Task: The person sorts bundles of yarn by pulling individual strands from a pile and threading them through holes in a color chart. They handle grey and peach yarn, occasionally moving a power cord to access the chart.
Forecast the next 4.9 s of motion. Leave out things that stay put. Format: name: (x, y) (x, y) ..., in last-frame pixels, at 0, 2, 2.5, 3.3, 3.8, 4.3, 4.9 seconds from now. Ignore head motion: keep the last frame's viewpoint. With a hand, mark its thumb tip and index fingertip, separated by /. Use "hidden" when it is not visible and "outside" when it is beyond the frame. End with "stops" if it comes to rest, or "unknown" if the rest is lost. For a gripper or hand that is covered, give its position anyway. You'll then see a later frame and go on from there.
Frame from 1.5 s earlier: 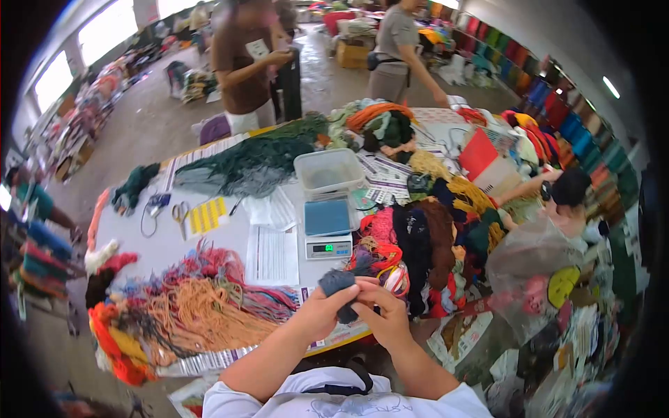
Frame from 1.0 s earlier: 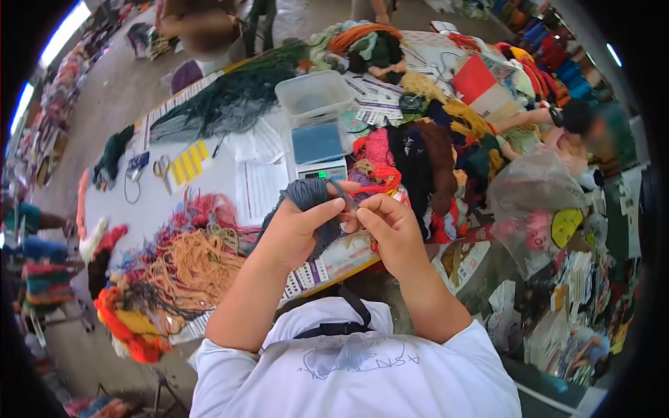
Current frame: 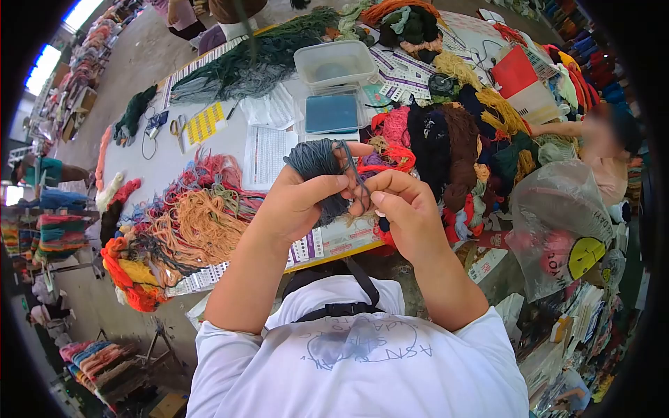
grey yarn bundle: (315, 163) (130, 192) (76, 313) (188, 292) hidden hidden (239, 317)
grey yarn strand: (359, 183) (491, 284) (384, 278) (228, 253) (287, 305) (276, 309) (261, 314)
left hand: (346, 181)/(360, 150) (28, 211)/(31, 199) (46, 328)/(40, 317) (186, 286)/(191, 281) (239, 314)/(249, 304) unknown
right hand: (376, 196)/(362, 192) (569, 298)/(568, 295) (506, 245)/(503, 228) (223, 264)/(223, 262) (245, 318)/(247, 313) unknown

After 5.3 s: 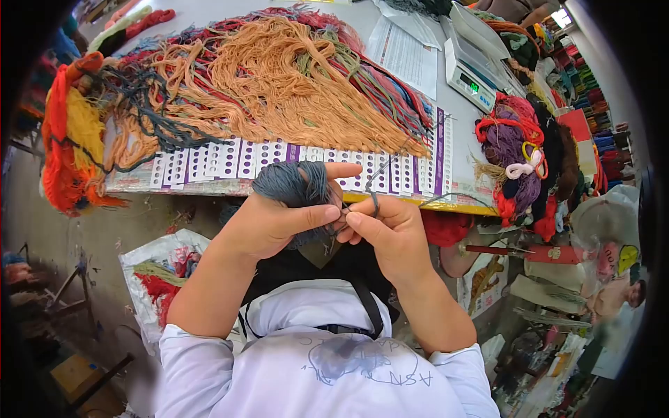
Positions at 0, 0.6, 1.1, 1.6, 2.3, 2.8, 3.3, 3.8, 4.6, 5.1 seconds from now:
grey yarn bundle: (296, 185) (247, 130) (250, 124) (253, 123) (218, 215) (178, 197) (141, 180) (193, 153) (212, 140) (156, 133)
grey yarn strand: (374, 201) (327, 139) (333, 130) hidden hidden hidden (272, 125) (255, 129) (254, 131) (247, 139)
left hand: (340, 211)/(353, 170) (294, 158)/(304, 98) (294, 152)/(307, 93) (285, 156)/(300, 127) (74, 179)/(84, 154) (132, 128)/(144, 114) (167, 161)/(175, 152) (227, 146)/(229, 138) (245, 143)/(249, 145) (184, 118)/(188, 120)
right hand: (352, 218)/(342, 219) (307, 156)/(301, 163) (311, 155)/(310, 151) (324, 147)/(316, 148) (624, 228)/(622, 224) (432, 77)/(422, 79) (274, 130)/(277, 132) (256, 137)/(259, 139) (256, 140)/(260, 141) (263, 151)/(263, 138)

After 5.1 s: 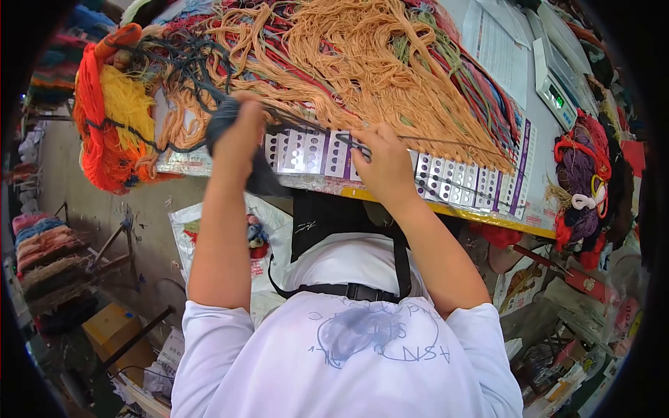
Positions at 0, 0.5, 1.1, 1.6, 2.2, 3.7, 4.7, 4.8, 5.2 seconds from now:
grey yarn bundle: (225, 121) (291, 130) (131, 82) (288, 154) (289, 176) (309, 139) (175, 190) (223, 175) (315, 138)
grey yarn strand: (340, 137) (353, 130) (268, 102) (305, 125) (305, 125) (305, 125) (305, 125) (305, 125) hidden
grey yarn strand: hidden hidden hidden hidden (341, 158) (378, 143) (374, 133) stops
left hand: (261, 105)/(265, 106) (333, 133)/(326, 128) (145, 34)/(137, 44) (316, 128)/(367, 123) (320, 152)/(375, 153) (363, 195)/(395, 112) (146, 149)/(165, 116) (234, 133)/(259, 108) (356, 147)/(359, 148)
right hand: (356, 151)/(356, 136) (360, 135)/(365, 127) (361, 145)/(359, 128) (322, 186)/(320, 165) (335, 194)/(329, 186) (408, 192)/(386, 191) (593, 169)/(585, 153) (495, 131)/(484, 128) (370, 142)/(372, 140)

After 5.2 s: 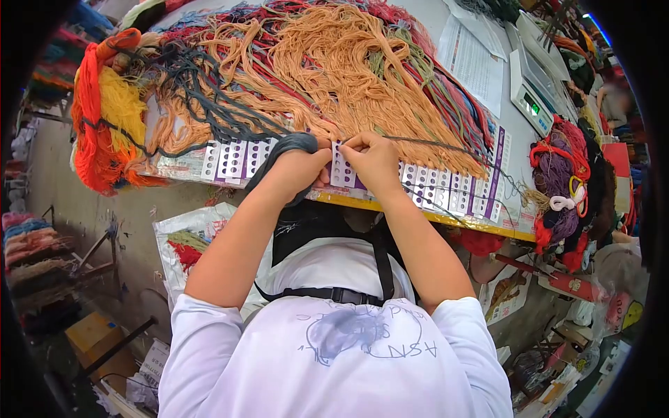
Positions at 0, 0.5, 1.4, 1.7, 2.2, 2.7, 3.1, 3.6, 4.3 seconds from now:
grey yarn bundle: (294, 145) (273, 131) (167, 109) (154, 66) (299, 168) (294, 177) (283, 173) (153, 181) (288, 146)
grey yarn strand: (350, 141) (341, 150) (277, 119) (285, 129) (285, 129) (285, 129) (285, 129) (285, 129) hidden
grey yarn strand: hidden hidden hidden hidden hidden (334, 185) (326, 181) (472, 172) (429, 176)
left hand: (331, 154)/(334, 155) (305, 127)/(308, 133) (181, 64)/(174, 70) (189, 56)/(194, 53) (320, 141)/(360, 146) (315, 149)/(359, 154) (300, 140)/(343, 143) (113, 160)/(122, 129) (338, 156)/(341, 150)
right hand: (345, 150)/(347, 148) (354, 158)/(350, 146) (360, 158)/(356, 145) (353, 154)/(356, 145) (342, 178)/(329, 179) (325, 196)/(324, 189) (329, 197)/(323, 193) (555, 214)/(553, 218) (364, 156)/(363, 159)

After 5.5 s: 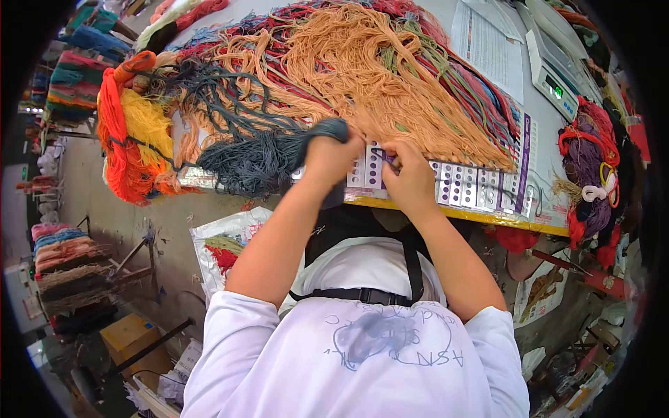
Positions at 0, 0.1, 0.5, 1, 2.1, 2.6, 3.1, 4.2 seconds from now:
grey yarn bundle: (324, 133) (282, 118) (294, 130) (246, 113) (325, 175) (300, 169) (299, 167) (139, 215)
grey yarn strand: (385, 157) (361, 145) (348, 141) (341, 139) (308, 131) stops
grey yarn strand: hidden hidden hidden hidden hidden (349, 200) (349, 200) (527, 249)
left hand: (355, 137)/(355, 141) (313, 115)/(315, 117) (310, 118)/(314, 111) (270, 101)/(263, 107) (336, 149)/(375, 143) (334, 178)/(359, 158) (340, 181)/(361, 162) (97, 205)/(97, 204)
right hand: (387, 163)/(383, 154) (389, 160)/(385, 150) (389, 150)/(393, 147) (393, 157)/(395, 148) (353, 195)/(348, 187) (360, 193)/(346, 200) (357, 203)/(345, 206) (621, 282)/(620, 281)

